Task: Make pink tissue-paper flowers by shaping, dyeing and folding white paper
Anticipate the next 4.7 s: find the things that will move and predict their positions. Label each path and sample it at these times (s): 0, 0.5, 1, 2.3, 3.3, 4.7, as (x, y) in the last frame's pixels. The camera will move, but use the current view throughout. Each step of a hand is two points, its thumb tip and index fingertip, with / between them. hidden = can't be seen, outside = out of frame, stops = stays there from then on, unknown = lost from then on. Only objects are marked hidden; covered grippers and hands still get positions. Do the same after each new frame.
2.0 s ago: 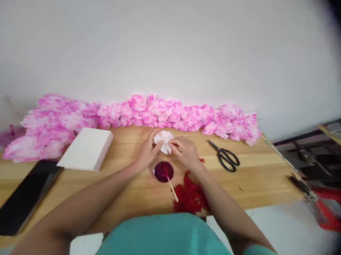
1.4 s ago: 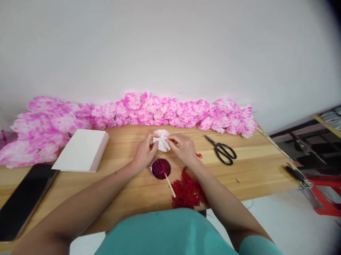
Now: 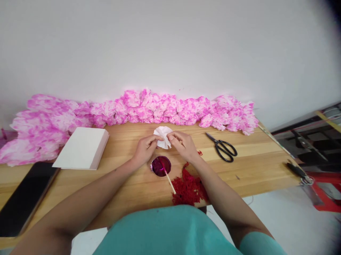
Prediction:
left hand: (156, 141)/(163, 142) (163, 143)/(164, 144) (161, 142)/(162, 145) (160, 139)/(160, 143) stops
right hand: (169, 136)/(168, 143) (166, 139)/(164, 141) (165, 141)/(162, 142) (169, 136)/(167, 139) (167, 136)/(164, 135) (167, 136)/(170, 142)

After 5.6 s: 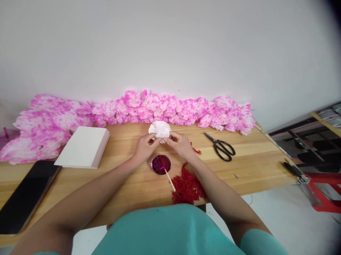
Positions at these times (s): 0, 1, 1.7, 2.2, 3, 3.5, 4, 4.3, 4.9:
white tissue-paper flower: (159, 131) (159, 132) (159, 134) (162, 139) stops
left hand: (161, 138)/(161, 141) (160, 135)/(158, 140) (159, 135)/(157, 142) (160, 140)/(156, 151) (162, 142)/(157, 136) (160, 137)/(157, 142) stops
right hand: (164, 139)/(164, 141) (164, 139)/(166, 142) (173, 145)/(169, 150) (191, 180)/(188, 179) (166, 135)/(166, 136) (166, 135)/(165, 135) (167, 135)/(165, 138) (165, 137)/(162, 135) (165, 137)/(165, 138)

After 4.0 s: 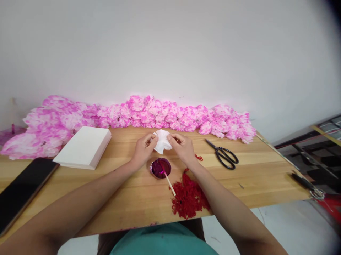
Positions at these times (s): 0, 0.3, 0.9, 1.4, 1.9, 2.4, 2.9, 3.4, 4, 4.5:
white tissue-paper flower: (162, 141) (160, 141) (161, 142) (163, 141) (161, 139) (163, 143) (164, 146) (162, 146) stops
left hand: (160, 138)/(158, 143) (160, 138)/(158, 144) (158, 137)/(156, 145) (161, 142)/(161, 143) (159, 139)/(157, 135) (162, 141)/(164, 141) (161, 142)/(162, 142) stops

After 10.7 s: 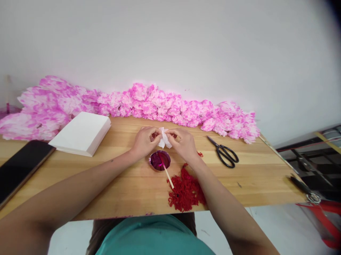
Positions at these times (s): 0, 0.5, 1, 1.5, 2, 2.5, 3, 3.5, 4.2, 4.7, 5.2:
left hand: (161, 135)/(161, 137) (162, 136)/(162, 138) (161, 136)/(162, 138) (162, 136)/(156, 144) (161, 137)/(157, 144) (162, 137)/(159, 143) (161, 134)/(156, 143) (163, 136)/(157, 143) stops
right hand: (168, 135)/(164, 135) (168, 135)/(166, 137) (172, 133)/(169, 133) (168, 135)/(166, 137) (169, 133)/(167, 132) (170, 131)/(169, 133) (170, 132)/(168, 134) (169, 132)/(167, 134) (170, 130)/(169, 132) (170, 130)/(170, 134) (174, 127)/(174, 133)

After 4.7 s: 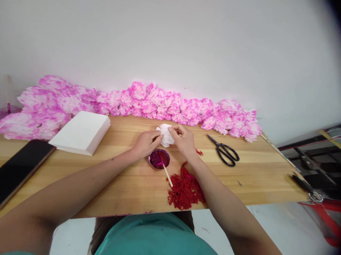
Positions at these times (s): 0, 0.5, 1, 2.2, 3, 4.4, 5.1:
white tissue-paper flower: (166, 135) (166, 131) (165, 132) (163, 126) stops
left hand: (163, 136)/(157, 144) (162, 134)/(159, 143) (164, 135)/(157, 144) (162, 134)/(158, 141) (162, 132)/(158, 140) (161, 133)/(158, 141) (159, 130)/(156, 140)
right hand: (169, 129)/(170, 133) (173, 125)/(174, 132) (167, 130)/(169, 133) (169, 130)/(168, 133) (168, 130)/(169, 133) (170, 131)/(170, 126) (176, 126)/(174, 125)

